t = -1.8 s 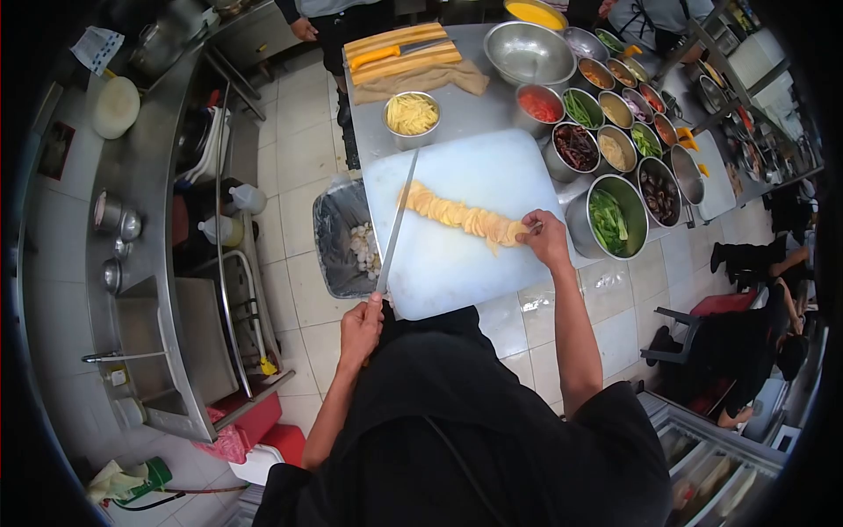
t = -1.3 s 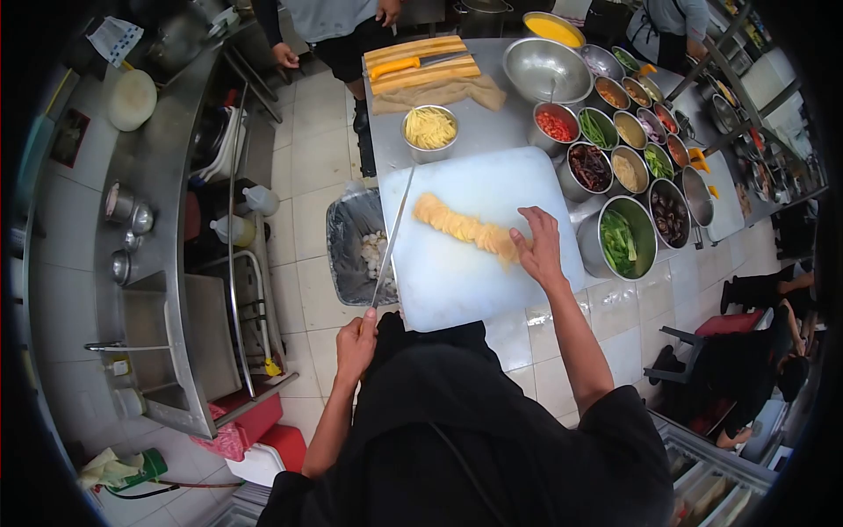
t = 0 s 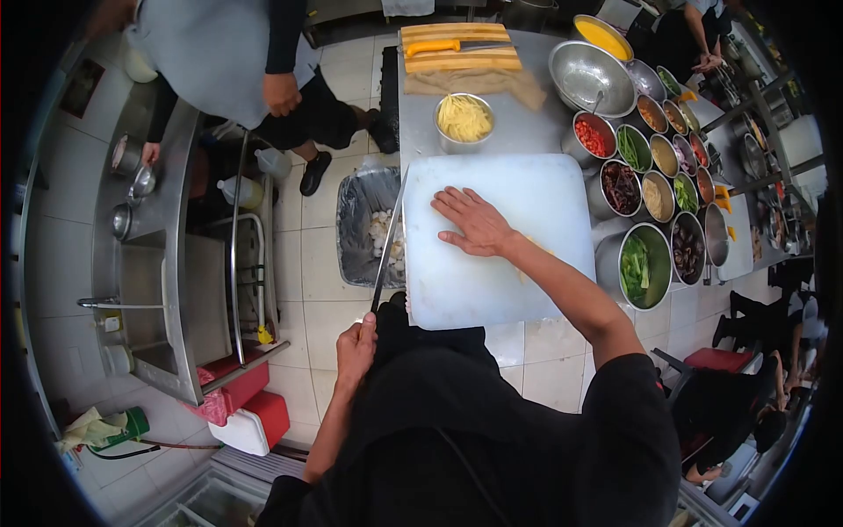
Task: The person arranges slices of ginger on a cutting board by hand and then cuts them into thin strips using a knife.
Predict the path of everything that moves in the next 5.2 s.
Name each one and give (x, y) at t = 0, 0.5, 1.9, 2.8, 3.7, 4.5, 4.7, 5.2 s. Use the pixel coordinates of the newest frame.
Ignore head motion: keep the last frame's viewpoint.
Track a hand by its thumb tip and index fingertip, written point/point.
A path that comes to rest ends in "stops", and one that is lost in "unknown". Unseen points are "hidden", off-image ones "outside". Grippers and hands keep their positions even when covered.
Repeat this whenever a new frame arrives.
long knife with yellow handle: (387, 248) (393, 251) (431, 246) (418, 251) (417, 295) (416, 253) (414, 250) (406, 247)
row of ginger slices: (511, 238) (519, 246) (495, 238) (487, 235) (479, 268) (492, 269) stops
left hand: (370, 311)/(374, 338) (379, 313)/(384, 339) (402, 306)/(397, 331) (390, 312)/(386, 335) (379, 348)/(368, 369) (369, 307)/(363, 329) (365, 302)/(359, 324) (356, 296)/(351, 317)
right hand: (442, 232)/(438, 198) (461, 253)/(455, 218) (494, 258)/(511, 212) (480, 252)/(476, 207) (470, 267)/(467, 231) (507, 294)/(532, 277) (511, 292)/(532, 277) (517, 288)/(537, 281)

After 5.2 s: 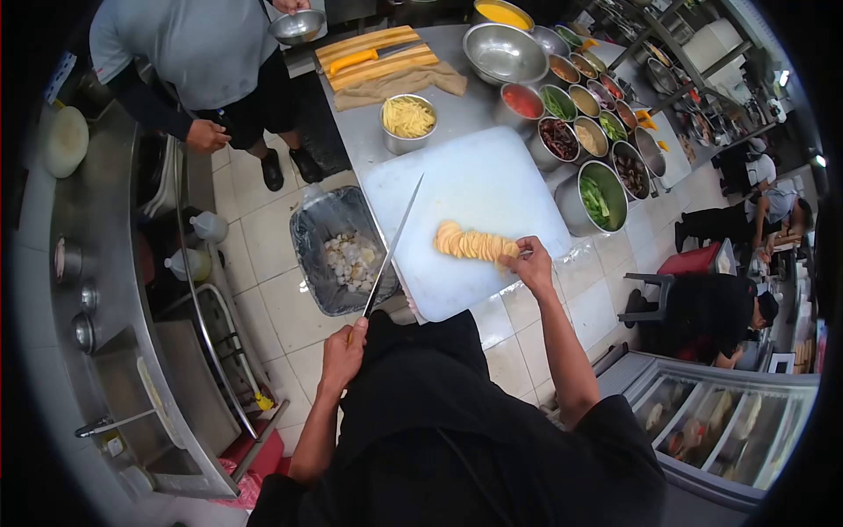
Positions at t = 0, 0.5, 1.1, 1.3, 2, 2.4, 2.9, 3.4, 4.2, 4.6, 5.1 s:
long knife with yellow handle: (390, 253) (391, 246) (430, 236) (437, 231) (439, 233) (440, 227) (440, 225) (438, 233) (443, 231) (449, 210) (447, 211)
left hand: (361, 316)/(360, 340) (367, 313)/(369, 339) (409, 294)/(403, 320) (421, 276)/(412, 303) (424, 279)/(413, 306) (425, 270)/(414, 296) (428, 270)/(415, 297) (427, 280)/(413, 305) (429, 274)/(416, 304) (435, 250)/(421, 279) (433, 255)/(420, 283)
right hand: (501, 255)/(515, 243) (516, 247)/(522, 239) (473, 240)/(463, 229) (462, 241)/(449, 231) stops

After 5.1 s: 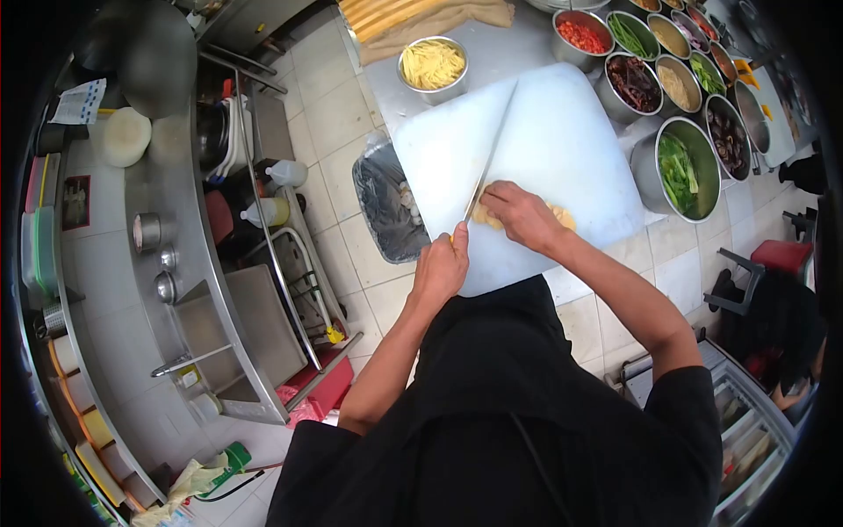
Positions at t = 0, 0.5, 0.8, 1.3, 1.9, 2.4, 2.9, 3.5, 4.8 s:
long knife with yellow handle: (483, 174) (482, 188) (476, 205) (480, 191) (480, 198) (484, 185) (488, 177) (485, 192) (483, 199)
left hand: (459, 228)/(450, 254) (458, 245)/(449, 270) (452, 257)/(444, 284) (457, 241)/(447, 269) (455, 251)/(445, 279) (459, 238)/(449, 268) (463, 230)/(453, 260) (460, 245)/(450, 276) (460, 253)/(450, 280)

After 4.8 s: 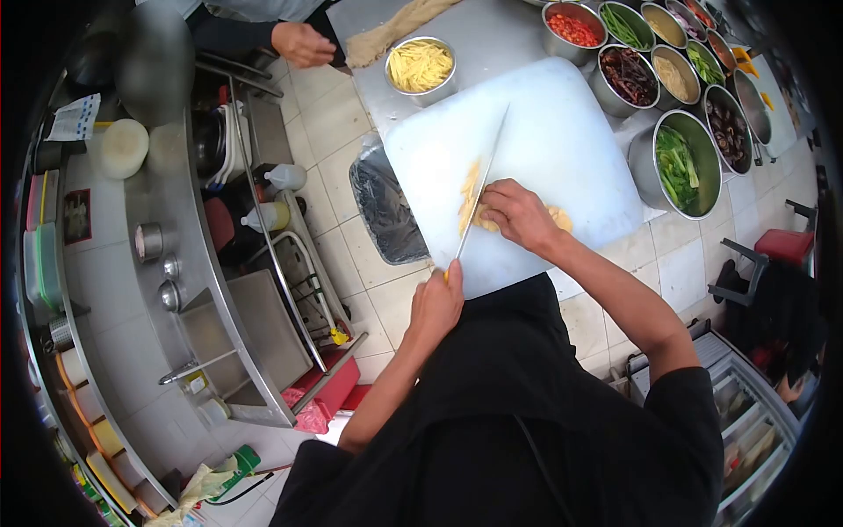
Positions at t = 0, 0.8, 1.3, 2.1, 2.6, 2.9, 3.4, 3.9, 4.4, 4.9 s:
long knife with yellow handle: (477, 202) (484, 179) (486, 174) (478, 208) (478, 207) (486, 173) (488, 177) (485, 188) (490, 174) (474, 227)
left hand: (455, 257)/(446, 284) (461, 230)/(452, 260) (463, 225)/(453, 255) (455, 262)/(446, 288) (455, 263)/(447, 288) (465, 223)/(455, 252) (465, 229)/(456, 256) (464, 241)/(455, 265) (467, 221)/(457, 253) (448, 285)/(439, 313)
right hand: (487, 211)/(484, 199) (489, 210)/(486, 197) (489, 209)/(487, 199) (489, 212)/(487, 198) (489, 211)/(488, 199) (489, 211)/(489, 198) (489, 210)/(489, 200) (489, 209)/(489, 200) (514, 211)/(490, 201) (515, 210)/(488, 201)

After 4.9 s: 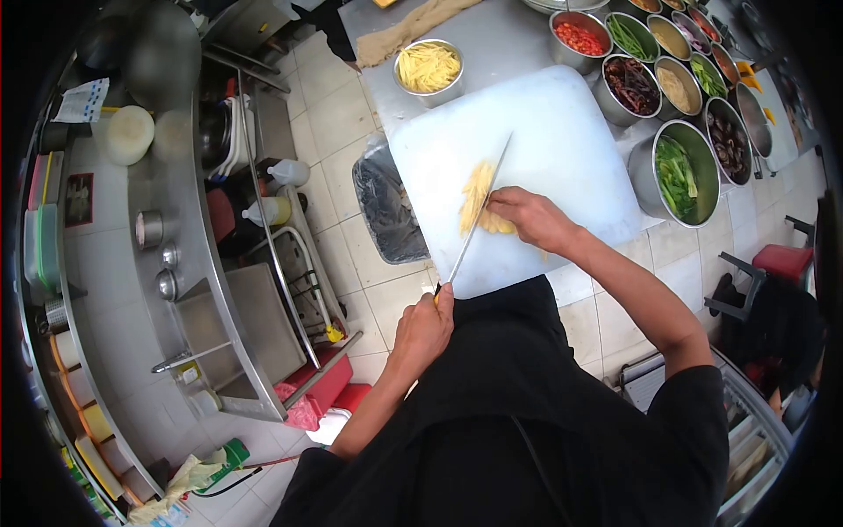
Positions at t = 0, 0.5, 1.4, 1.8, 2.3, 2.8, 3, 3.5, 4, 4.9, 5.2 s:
long knife with yellow handle: (474, 227) (484, 205) (493, 179) (480, 220) (483, 214) (488, 203) (492, 194) (489, 207) (488, 212) (496, 192) (498, 186)
left hand: (446, 282)/(436, 311) (457, 258)/(447, 288) (471, 230)/(460, 256) (457, 270)/(447, 298) (460, 266)/(449, 294) (467, 255)/(455, 282) (470, 250)/(459, 274) (467, 258)/(456, 285) (469, 265)/(457, 290) (474, 244)/(461, 270) (479, 240)/(466, 265)

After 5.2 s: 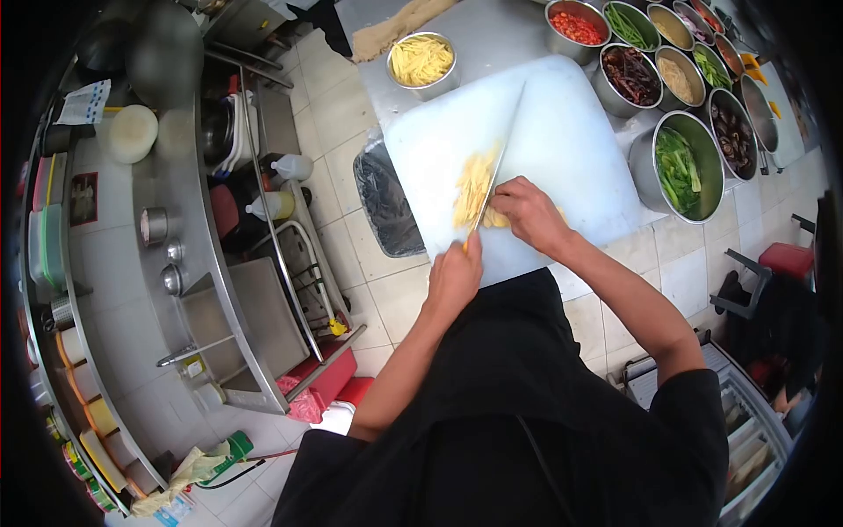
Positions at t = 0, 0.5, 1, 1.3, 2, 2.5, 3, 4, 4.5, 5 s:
long knife with yellow handle: (493, 179) (494, 185) (492, 195) (494, 185) (491, 205) (491, 205) (492, 205) (498, 172) (490, 219) (496, 200)
left hand: (473, 234)/(462, 259) (474, 240)/(463, 265) (472, 251)/(459, 274) (473, 239)/(460, 265) (470, 260)/(460, 285) (472, 260)/(461, 286) (475, 258)/(464, 283) (477, 218)/(465, 250) (468, 275)/(457, 305) (475, 255)/(465, 285)
right hand: (510, 207)/(492, 200) (509, 206)/(493, 199) (509, 207)/(495, 200) (509, 206)/(499, 201) (504, 207)/(500, 201) (503, 207)/(500, 201) (505, 207)/(502, 204) (521, 199)/(509, 189) (523, 211)/(505, 202) (523, 213)/(506, 202)

